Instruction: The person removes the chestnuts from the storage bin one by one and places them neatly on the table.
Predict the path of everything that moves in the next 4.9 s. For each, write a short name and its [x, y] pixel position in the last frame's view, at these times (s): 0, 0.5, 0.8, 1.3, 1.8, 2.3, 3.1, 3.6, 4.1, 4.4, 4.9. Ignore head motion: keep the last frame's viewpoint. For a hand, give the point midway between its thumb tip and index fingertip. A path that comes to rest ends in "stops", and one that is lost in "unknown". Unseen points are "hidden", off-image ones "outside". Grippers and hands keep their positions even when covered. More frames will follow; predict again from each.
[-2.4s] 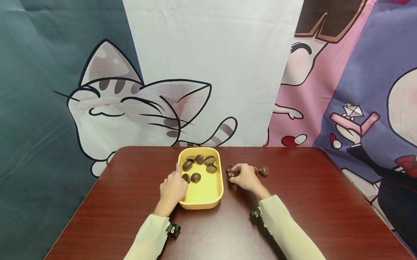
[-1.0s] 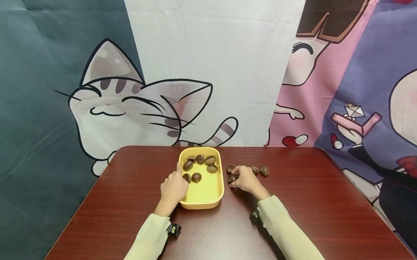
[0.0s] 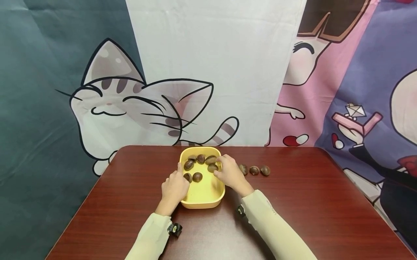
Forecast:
brown chestnut: [197, 177] [197, 177] [197, 176] [197, 176] [198, 175] [210, 170] [234, 168] [243, 174] [244, 178] stops
right hand: [214, 167] [200, 170] [195, 174] [195, 179] [197, 178] [208, 171] [233, 169] [243, 176] [245, 183] [245, 184] [242, 176]

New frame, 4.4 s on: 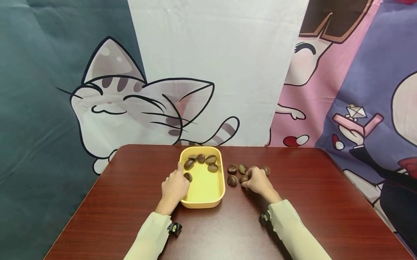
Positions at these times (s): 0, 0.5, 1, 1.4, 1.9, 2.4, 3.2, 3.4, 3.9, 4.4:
brown chestnut: hidden hidden hidden hidden hidden hidden [196, 179] [199, 177] [212, 170] [229, 168]
right hand: [245, 184] [242, 176] [220, 166] [201, 171] [187, 181] [182, 187] [193, 185] [195, 180] [209, 172] [227, 170]

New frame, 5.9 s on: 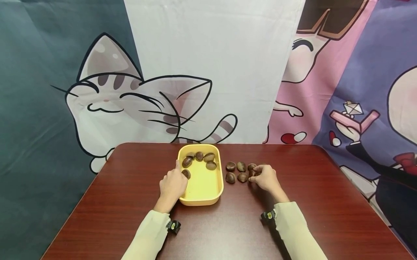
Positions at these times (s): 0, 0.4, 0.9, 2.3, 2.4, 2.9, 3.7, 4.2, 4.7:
brown chestnut: [211, 165] [211, 165] [211, 165] hidden hidden [200, 171] [197, 173] [198, 170] [206, 168]
right hand: [252, 176] [253, 177] [243, 169] [200, 163] [200, 164] [199, 174] [196, 173] [197, 170] [205, 168]

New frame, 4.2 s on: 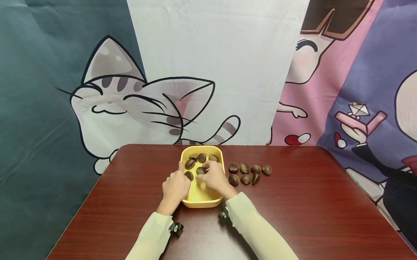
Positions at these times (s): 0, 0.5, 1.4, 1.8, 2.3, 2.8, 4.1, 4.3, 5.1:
brown chestnut: [201, 171] [208, 169] [234, 168] [245, 169] [262, 172] [268, 177] [268, 182] stops
right hand: [199, 172] [207, 170] [236, 169] [248, 169] [263, 173] [269, 179] [235, 167] [222, 166] [198, 170]

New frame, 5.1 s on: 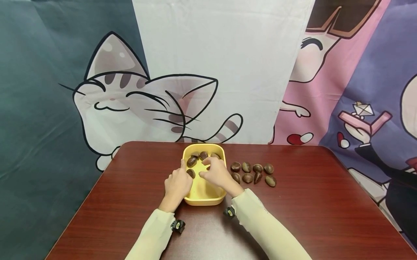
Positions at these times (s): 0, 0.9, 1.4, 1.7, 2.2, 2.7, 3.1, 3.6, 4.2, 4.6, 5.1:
brown chestnut: [191, 173] [191, 173] [191, 173] [193, 174] [194, 175] [195, 178] [204, 174] [222, 174] [236, 178] [237, 187] [236, 189]
right hand: [200, 168] [189, 172] [189, 173] [189, 177] [191, 183] [192, 186] [206, 180] [220, 177] [236, 183] [239, 193] [239, 195]

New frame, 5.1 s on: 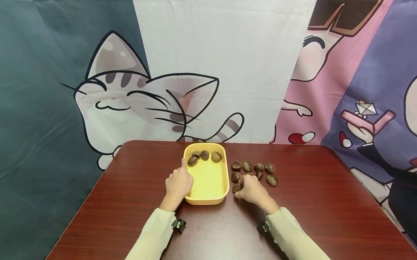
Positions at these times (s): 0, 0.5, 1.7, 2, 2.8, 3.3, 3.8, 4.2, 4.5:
brown chestnut: [216, 157] [216, 157] [210, 158] [209, 158] [206, 161] [202, 164] [200, 169] stops
right hand: [240, 194] [234, 177] [206, 158] [205, 162] [204, 164] [200, 166] [197, 170] stops

